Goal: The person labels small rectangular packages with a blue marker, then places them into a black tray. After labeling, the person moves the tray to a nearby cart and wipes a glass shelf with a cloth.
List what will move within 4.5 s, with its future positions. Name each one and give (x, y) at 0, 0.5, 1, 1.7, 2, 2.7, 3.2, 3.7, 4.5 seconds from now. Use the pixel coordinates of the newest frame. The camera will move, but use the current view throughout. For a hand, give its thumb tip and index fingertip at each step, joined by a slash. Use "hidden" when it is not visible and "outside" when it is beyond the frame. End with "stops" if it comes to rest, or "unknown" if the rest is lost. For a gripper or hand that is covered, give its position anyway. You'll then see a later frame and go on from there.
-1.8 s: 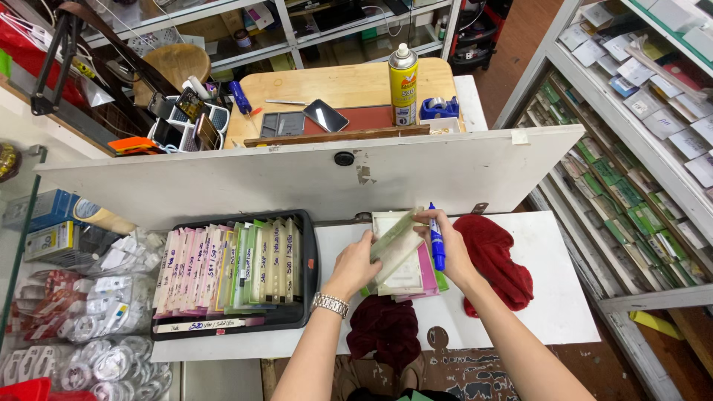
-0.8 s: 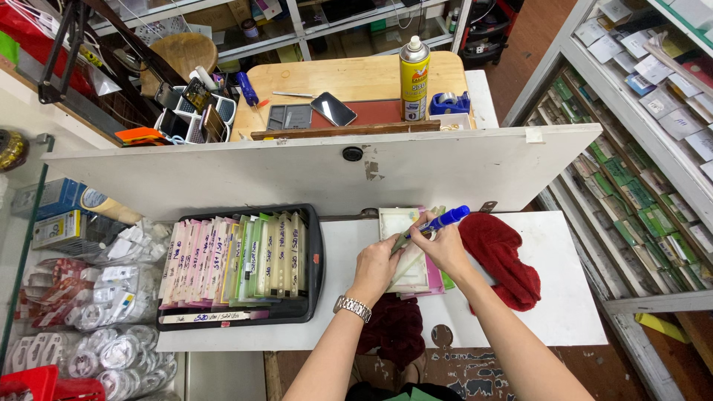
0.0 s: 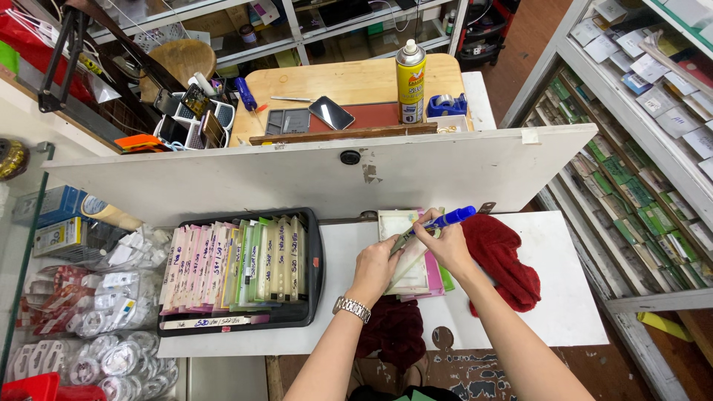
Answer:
blue marker: (443, 221) (444, 217) (455, 215) (455, 212) (468, 207) (458, 203) (462, 202) (466, 200) (374, 251)
green flat package: (409, 246) (409, 246) (411, 244) (411, 245) (414, 244) (414, 243) (415, 242) (418, 241) (344, 239)
left hand: (402, 251)/(399, 236) (402, 251)/(399, 236) (401, 252)/(398, 236) (402, 252)/(400, 237) (402, 251)/(398, 236) (401, 252)/(399, 237) (402, 253)/(399, 237) (401, 253)/(399, 236) (343, 272)/(334, 254)
right hand: (415, 226)/(422, 226) (416, 226)/(423, 227) (424, 218)/(429, 224) (424, 217)/(431, 224) (436, 207)/(439, 211) (432, 212)/(438, 216) (434, 211)/(440, 216) (437, 210)/(443, 215) (349, 248)/(363, 237)

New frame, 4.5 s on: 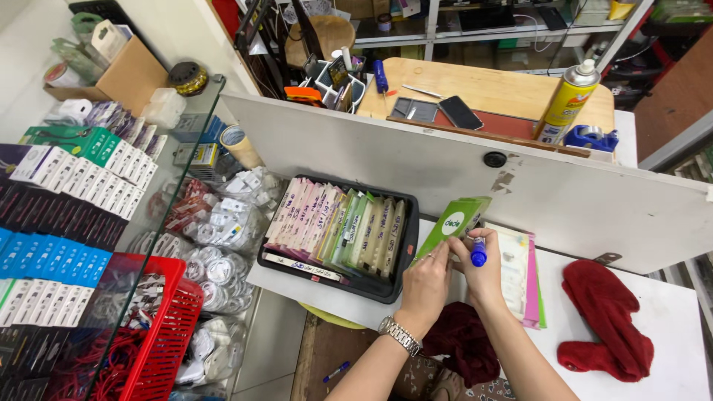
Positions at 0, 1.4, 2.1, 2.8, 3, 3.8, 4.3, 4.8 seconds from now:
blue marker: (478, 251) (388, 224) (389, 246) (461, 238) (503, 265) (594, 267) (632, 263) (544, 253)
green flat package: (450, 231) (379, 236) (375, 239) (369, 233) stops
cream and pink flat package: (507, 271) (507, 271) (507, 271) (507, 271) (493, 260) (526, 248) (532, 255) (521, 254)
left hand: (450, 259)/(447, 239) (341, 235)/(356, 235) (364, 243)/(360, 232) (440, 234)/(437, 224) (476, 268)/(458, 260) (495, 264)/(495, 251) (496, 267)/(500, 256) (495, 268)/(492, 254)
right hand: (453, 240)/(470, 234) (381, 225)/(390, 214) (390, 246)/(398, 231) (460, 230)/(470, 223) (504, 268)/(515, 252) (561, 239)/(556, 229) (600, 237)/(599, 240) (511, 252)/(517, 252)

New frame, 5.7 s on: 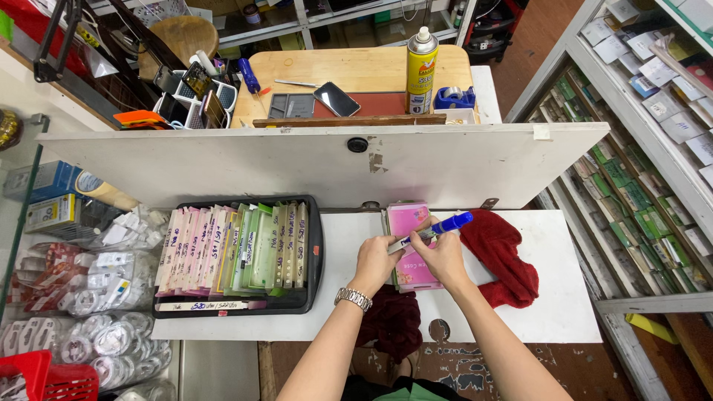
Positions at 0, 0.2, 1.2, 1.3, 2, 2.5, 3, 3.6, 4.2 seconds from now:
blue marker: (441, 227) (440, 227) (445, 225) (447, 223) (450, 220) (453, 219) (460, 215) stops
right hand: (411, 236)/(418, 234) (412, 234)/(419, 234) (414, 233)/(422, 234) (417, 231)/(424, 232) (419, 229)/(425, 230) (420, 227)/(427, 228) (426, 222)/(433, 224) stops

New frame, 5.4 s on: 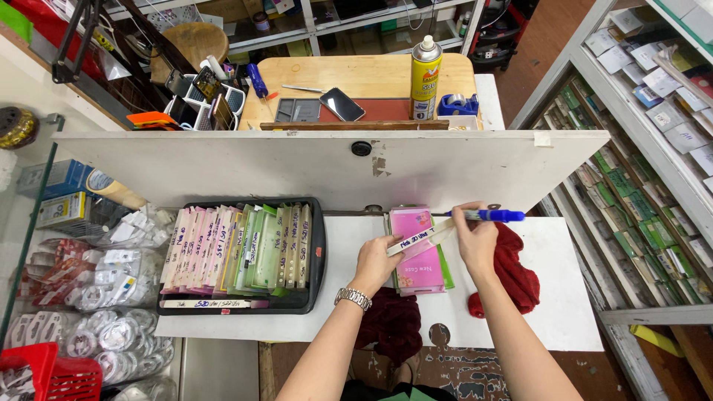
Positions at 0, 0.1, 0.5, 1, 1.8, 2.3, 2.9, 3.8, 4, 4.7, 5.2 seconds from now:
blue marker: (482, 215) (502, 219) (438, 243) (358, 248) (295, 265) (241, 274) (288, 266) (437, 263) (437, 254) (437, 242) (432, 251)
cream and pink flat package: (423, 236) (423, 240) (371, 227) (327, 238) (264, 254) (244, 260) stops
pink flat package: (418, 252) (418, 252) (418, 252) (418, 252) (418, 252) (418, 252) (418, 252) (414, 257) (407, 250) (393, 240) (408, 249)
left hand: (403, 255)/(402, 238) (402, 256)/(401, 232) (361, 246)/(354, 232) (270, 262)/(272, 256) (236, 281)/(243, 273) (204, 291)/(200, 282) (240, 270)/(234, 259) (402, 269)/(400, 271) (391, 248)/(391, 248) (385, 244)/(381, 234) (399, 258)/(394, 246)
right hand: (455, 209)/(458, 210) (476, 204)/(478, 200) (417, 225)/(420, 217) (336, 246)/(345, 227) (265, 264)/(282, 246) (242, 271)/(247, 249) (276, 263)/(289, 247) (428, 261)/(441, 248) (417, 251)/(433, 235) (420, 235)/(436, 220) (434, 247)/(430, 228)

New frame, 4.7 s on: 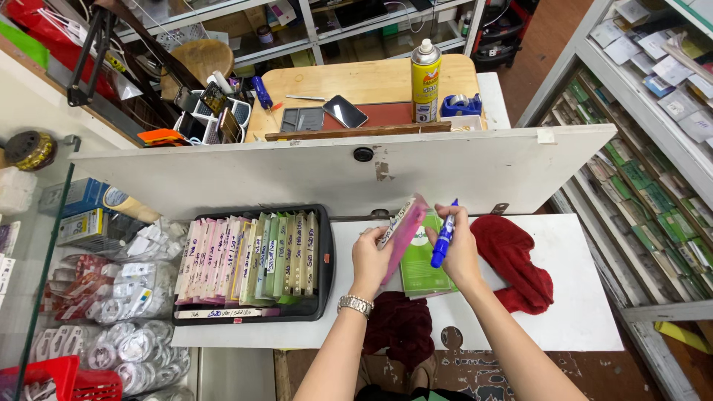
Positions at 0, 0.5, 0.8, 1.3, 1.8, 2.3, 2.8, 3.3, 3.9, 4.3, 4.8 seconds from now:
blue marker: (444, 236) (441, 245) (495, 222) (452, 238) (443, 244) (448, 242) (449, 242) (446, 243) (457, 236) (451, 237) (460, 232)
pink flat package: (401, 236) (416, 244) stops
left hand: (393, 240)/(389, 231) (408, 254)/(402, 242) (408, 259)/(400, 252) stops
right hand: (427, 229)/(443, 214) (443, 241)/(437, 222) (469, 209)/(466, 198) (420, 241)/(426, 239) (411, 247)/(418, 245) (414, 245)/(418, 243) (417, 246)/(422, 245) (415, 246)/(421, 243) (421, 240)/(428, 239) (420, 243)/(427, 242) (425, 235)/(429, 235)

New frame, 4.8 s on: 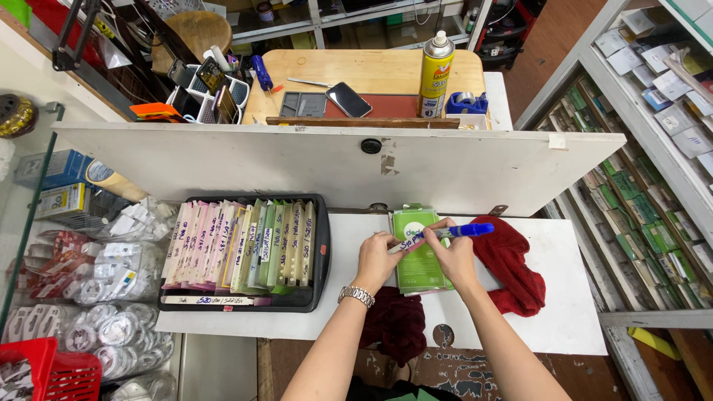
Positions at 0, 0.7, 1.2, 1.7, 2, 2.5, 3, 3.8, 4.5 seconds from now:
blue marker: (461, 231) (457, 230) (458, 228) (467, 223) (464, 225) (465, 223) (474, 221) stops
right hand: (427, 231)/(430, 231) (425, 231)/(432, 231) (430, 232)/(436, 233) (436, 225)/(442, 225) (434, 228)/(442, 227) (436, 226)/(443, 226) (441, 222)/(446, 225) (439, 223)/(446, 225) (443, 213)/(444, 215)

